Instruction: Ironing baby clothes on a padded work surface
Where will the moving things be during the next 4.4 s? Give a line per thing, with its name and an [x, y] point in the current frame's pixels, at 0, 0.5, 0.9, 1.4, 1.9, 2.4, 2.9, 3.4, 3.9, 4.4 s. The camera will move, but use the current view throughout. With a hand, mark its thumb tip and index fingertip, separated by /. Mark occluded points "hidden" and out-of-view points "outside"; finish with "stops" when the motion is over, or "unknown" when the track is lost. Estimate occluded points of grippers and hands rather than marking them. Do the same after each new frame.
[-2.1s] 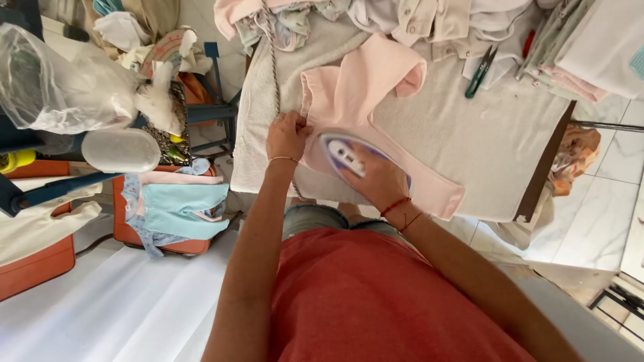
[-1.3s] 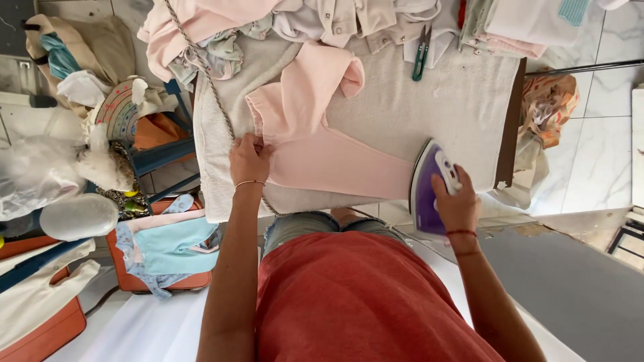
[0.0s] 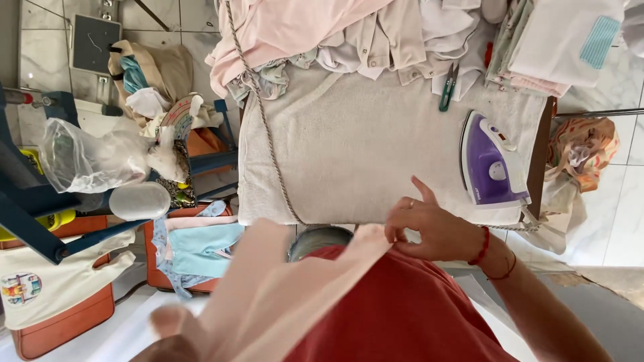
pink baby pants: [277, 297] [317, 227] [309, 252] [330, 153] [333, 153] [334, 152] [335, 152] [329, 147] [333, 148] [334, 151]
green thread snips: [448, 88] [448, 88] [448, 88] [448, 88] [448, 88] [448, 88] [448, 88] [453, 87] [445, 204] [437, 204]
left hand: [305, 282]/[292, 267] [366, 289]/[361, 281] [253, 287]/[220, 247] [373, 174]/[371, 172] [427, 209]/[420, 203] [425, 198]/[426, 196] [425, 197]/[422, 193] [400, 191]/[404, 182] [411, 198]/[414, 187] [415, 205]/[419, 194]
right hand: [398, 242]/[395, 245] [337, 253]/[345, 246] [419, 250]/[421, 245] [428, 190]/[421, 187] [438, 205]/[443, 202] [450, 196]/[450, 195] [437, 186]/[437, 185] [449, 99]/[456, 84] [443, 205]/[442, 214] [438, 201]/[439, 221]

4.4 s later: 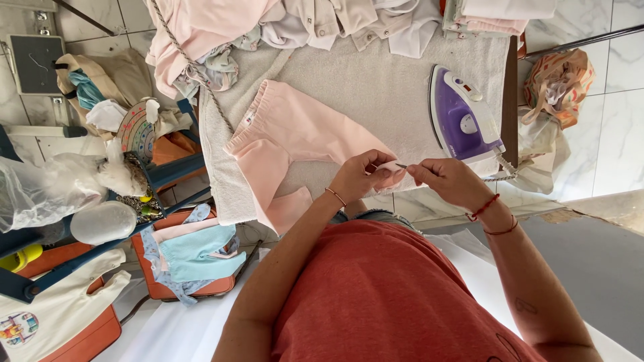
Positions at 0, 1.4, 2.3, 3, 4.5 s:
purple and white iron: [464, 117] [464, 117] [464, 117] [464, 117] [371, 171]
green thread snips: [411, 168] [397, 54] stops
left hand: [391, 173]/[394, 161] [320, 158]/[329, 151] [286, 167]/[298, 136] [395, 198]/[411, 164] [262, 129]/[246, 115]
right hand: [412, 165]/[417, 185] [403, 153]/[416, 158] [416, 179]/[447, 151] [458, 171]/[474, 148] [370, 185]/[362, 157]

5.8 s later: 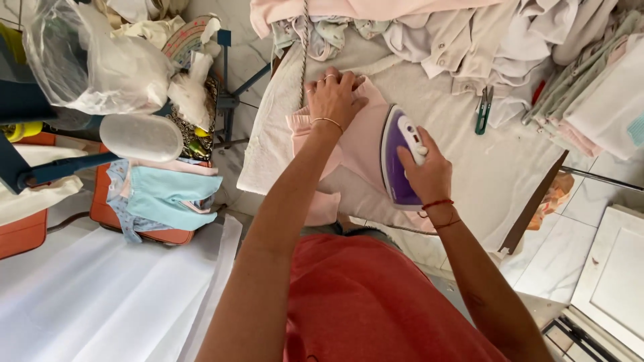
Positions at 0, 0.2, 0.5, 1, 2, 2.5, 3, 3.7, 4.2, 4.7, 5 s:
purple and white iron: [404, 159] [385, 156] [374, 141] [369, 151] [393, 179] [367, 148] [437, 223] [412, 176] [501, 189] [510, 198] [510, 198]
pink baby pants: [357, 141] [347, 133] [338, 138] [354, 116] [355, 130] [352, 117] [362, 141] [360, 134] [373, 152] [511, 251] outside
left hand: [363, 102]/[349, 84] [360, 85]/[353, 81] [352, 83]/[347, 80] [351, 84]/[347, 81] [350, 81]/[345, 85] [352, 81]/[347, 84] [353, 82]/[348, 83] [355, 85]/[340, 78] [332, 131]/[324, 114] [524, 248]/[569, 169] outside
right hand: [400, 148]/[418, 127] [378, 159]/[385, 133] [366, 144]/[375, 116] [362, 164]/[367, 135] [390, 193]/[386, 165] [362, 157]/[365, 126] [441, 232]/[446, 206] [414, 182]/[426, 157] [512, 187]/[568, 173] [514, 250]/[583, 195] outside

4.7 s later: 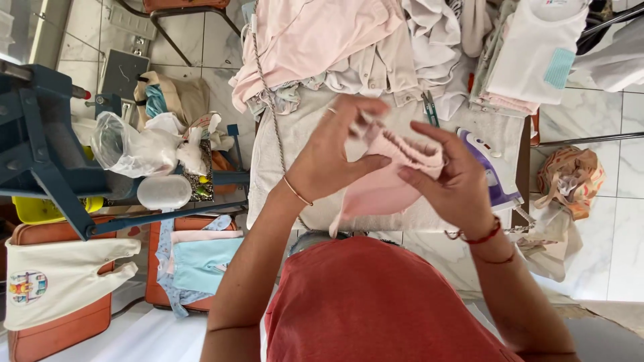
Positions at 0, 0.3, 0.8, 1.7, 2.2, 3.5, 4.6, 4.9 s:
pink baby pants: [392, 173] [422, 99] [429, 133] [419, 196] [418, 189] [355, 176] stops
left hand: [394, 166]/[385, 104] [406, 93]/[393, 74] [417, 125]/[396, 142] [422, 210]/[386, 195] [405, 185]/[389, 178] [284, 198]/[283, 199] [290, 211]/[282, 220] [301, 207]/[293, 214]
right hand: [401, 175]/[421, 121] [423, 101]/[450, 67] [441, 160]/[428, 129] [468, 192]/[462, 203] [480, 187]/[424, 182] [411, 150]/[425, 135] [346, 227]/[336, 202] [355, 181]/[356, 152]

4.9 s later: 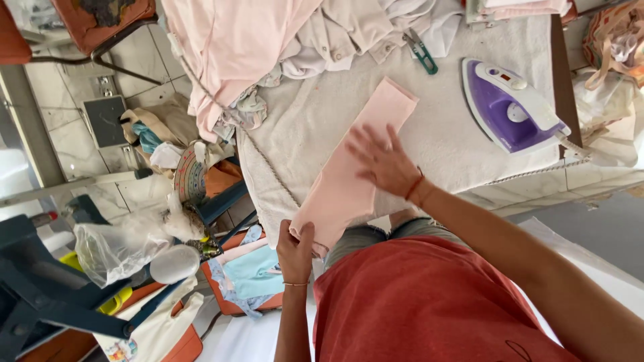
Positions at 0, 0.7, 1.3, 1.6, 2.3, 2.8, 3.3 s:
pink baby pants: [350, 166] [395, 105] [390, 94] [385, 107] [400, 121] [490, 58] outside
left hand: [306, 225]/[301, 233] [375, 124]/[375, 120] [394, 157]/[352, 118] [389, 162]/[348, 124] [390, 152]/[386, 133] [327, 117]/[323, 100] [344, 158]/[341, 150]
right hand: [353, 176]/[342, 145] [392, 135]/[396, 100] [388, 99]/[387, 79] [379, 87]/[379, 51] [414, 140]/[450, 78] [488, 74]/[487, 34] outside

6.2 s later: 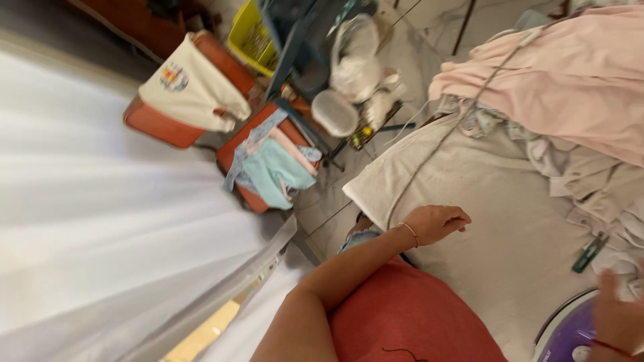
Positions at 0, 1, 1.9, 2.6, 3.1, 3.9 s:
green floral bodysuit with pink collar: outside outside outside outside outside [594, 269]
bunch of pink garments: [558, 80] [530, 99] [571, 96] stops
left hand: [461, 221]/[468, 223] outside outside [604, 185]/[617, 178] [564, 165]/[571, 174] [484, 219]/[465, 199]
right hand: [608, 269]/[638, 260] [604, 222]/[623, 213] outside outside outside outside

